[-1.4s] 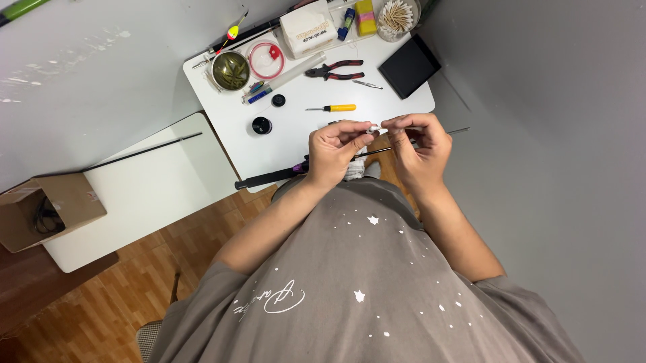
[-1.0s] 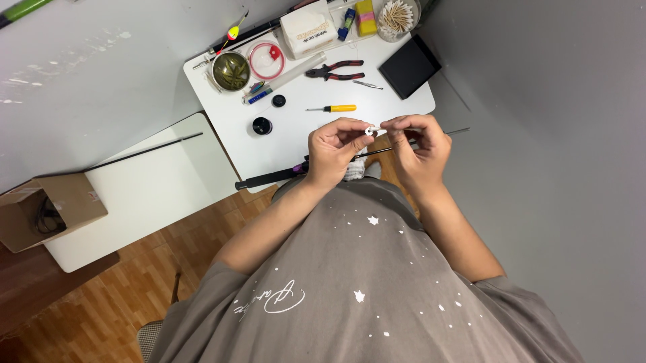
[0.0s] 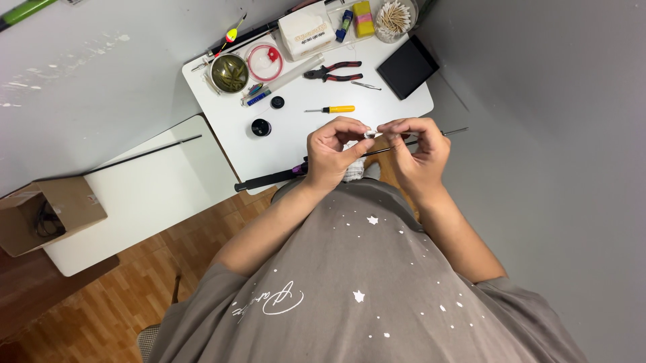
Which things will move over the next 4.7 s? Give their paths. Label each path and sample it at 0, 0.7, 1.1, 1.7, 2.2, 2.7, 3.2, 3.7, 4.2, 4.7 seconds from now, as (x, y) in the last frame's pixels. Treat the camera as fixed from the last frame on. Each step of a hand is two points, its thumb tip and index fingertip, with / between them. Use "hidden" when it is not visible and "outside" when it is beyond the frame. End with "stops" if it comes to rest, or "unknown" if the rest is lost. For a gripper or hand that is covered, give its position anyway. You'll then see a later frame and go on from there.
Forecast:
cotton swab: (392, 133) (392, 133) (388, 138) (387, 140) (406, 126) (392, 136) stops
right hand: (389, 130)/(396, 129) (391, 129)/(398, 130) (389, 130)/(394, 135) (392, 134)/(396, 141) (410, 125)/(413, 134) (393, 137)/(394, 142) (391, 138)/(392, 142) (383, 137)/(388, 137) stops

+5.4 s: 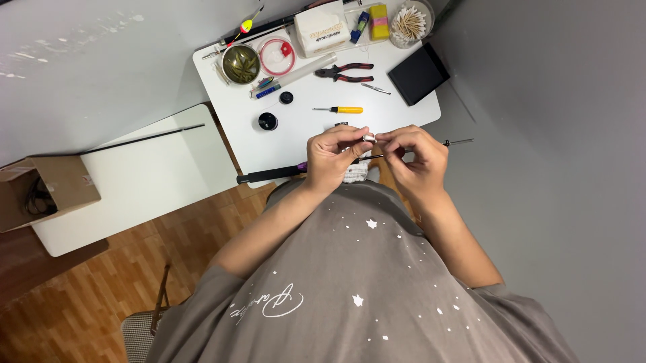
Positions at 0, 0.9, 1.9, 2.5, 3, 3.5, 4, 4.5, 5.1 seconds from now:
cotton swab: (388, 142) (387, 144) (391, 144) (390, 146) (398, 139) (392, 144) (392, 142) (397, 143) (417, 133)
left hand: (368, 145)/(368, 131) (368, 144)/(370, 130) (369, 148)/(370, 135) (369, 149)/(370, 135) (370, 150)/(370, 137) (373, 150)/(375, 135) (373, 148)/(375, 134) (373, 147)/(372, 135) (374, 144)/(382, 134)
right hand: (385, 145)/(391, 147) (385, 147)/(393, 149) (387, 145)/(394, 148) (388, 147)/(395, 149) (392, 143)/(399, 146) (389, 147)/(395, 148) (388, 148)/(394, 148) (397, 145)/(400, 146) (417, 142)/(417, 139)

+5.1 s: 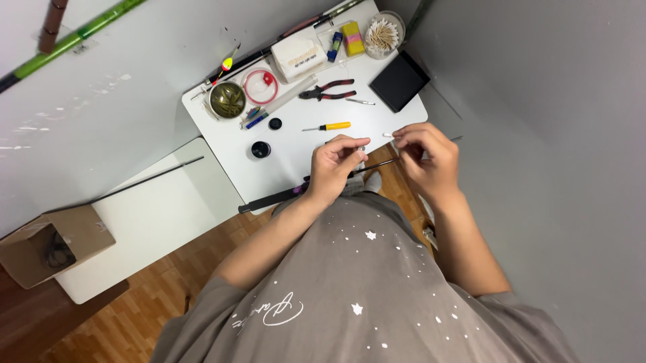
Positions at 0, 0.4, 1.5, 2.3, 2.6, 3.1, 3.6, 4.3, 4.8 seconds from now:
cotton swab: (401, 138) (379, 150) (367, 154) (370, 159) (371, 156) (368, 156) (366, 156) (373, 155) (372, 147)
left hand: (363, 153)/(369, 143) (364, 154)/(367, 142) (352, 155)/(356, 144) (355, 158)/(359, 147) (356, 158)/(360, 147) (351, 155)/(356, 145) (353, 156)/(356, 145) (355, 156)/(358, 146) (351, 151)/(351, 143)
right hand: (402, 147)/(400, 144) (381, 152)/(380, 150) (367, 155)/(368, 158) (369, 158)/(371, 158) (369, 157)/(370, 156) (368, 157)/(368, 155) (365, 159)/(367, 158) (371, 158)/(373, 158) (374, 151)/(375, 153)

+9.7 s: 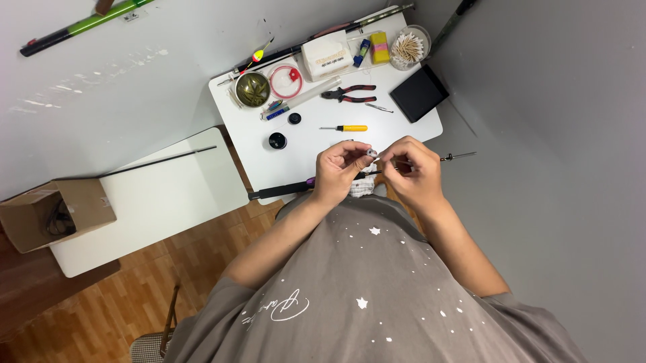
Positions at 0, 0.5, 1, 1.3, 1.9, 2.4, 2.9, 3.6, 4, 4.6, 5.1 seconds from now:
left hand: (369, 158)/(369, 148) (370, 158)/(369, 148) (370, 158)/(369, 147) (371, 158)/(372, 148) (374, 149)/(375, 137) (376, 150)/(376, 137) (374, 152)/(376, 139) (376, 151)/(377, 138) (378, 153)/(380, 143) stops
right hand: (387, 158)/(387, 158) (387, 157)/(389, 158) (387, 158)/(390, 159) (387, 156)/(390, 157) (392, 149)/(395, 150) (394, 150)/(396, 151) (394, 150)/(397, 149) (393, 151)/(397, 151) (392, 153)/(397, 153) (392, 156)/(401, 156) (394, 153)/(403, 154)

